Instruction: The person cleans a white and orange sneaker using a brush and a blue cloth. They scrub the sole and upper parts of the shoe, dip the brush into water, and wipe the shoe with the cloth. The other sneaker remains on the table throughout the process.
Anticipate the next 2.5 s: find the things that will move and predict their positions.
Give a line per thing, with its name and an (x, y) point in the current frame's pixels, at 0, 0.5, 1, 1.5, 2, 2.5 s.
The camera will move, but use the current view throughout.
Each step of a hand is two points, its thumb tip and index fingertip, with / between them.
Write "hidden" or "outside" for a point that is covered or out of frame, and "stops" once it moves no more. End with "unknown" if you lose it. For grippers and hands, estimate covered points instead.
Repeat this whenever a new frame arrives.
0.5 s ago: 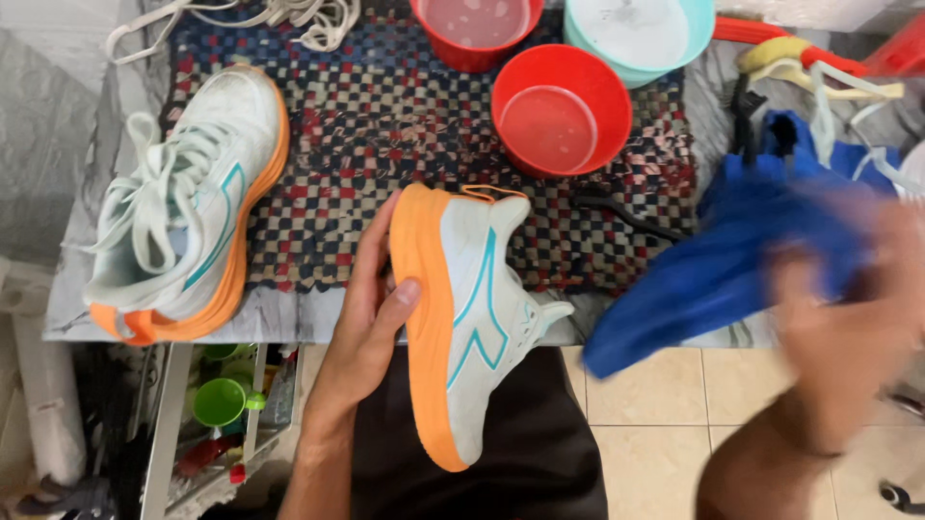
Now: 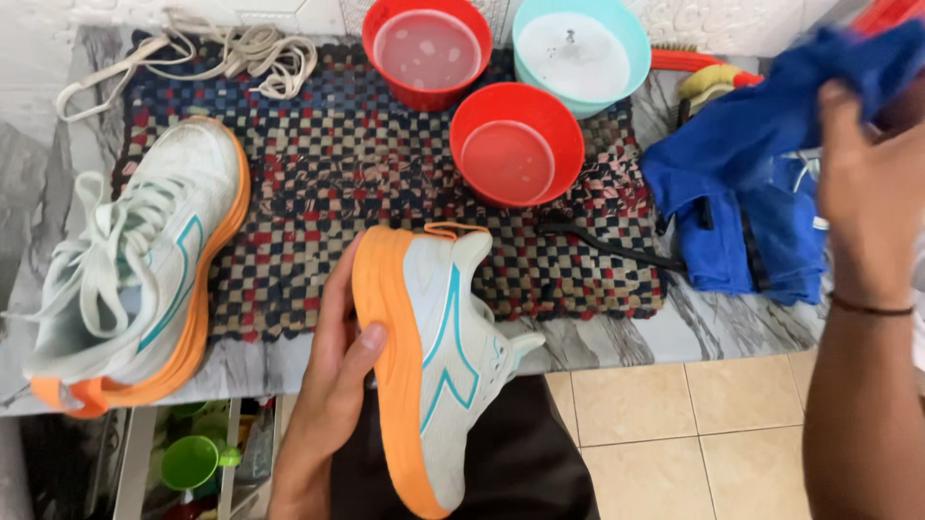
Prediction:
blue cloth: (759, 116) (654, 200) stops
small black brush: (683, 130) (683, 130) (683, 130) (719, 25) (590, 37) outside
right hand: (833, 90)/(855, 89) (731, 220)/(741, 204) (720, 174)/(720, 161) (704, 64)/(703, 37) (607, 62)/(601, 59) (670, 7)/(674, 5)

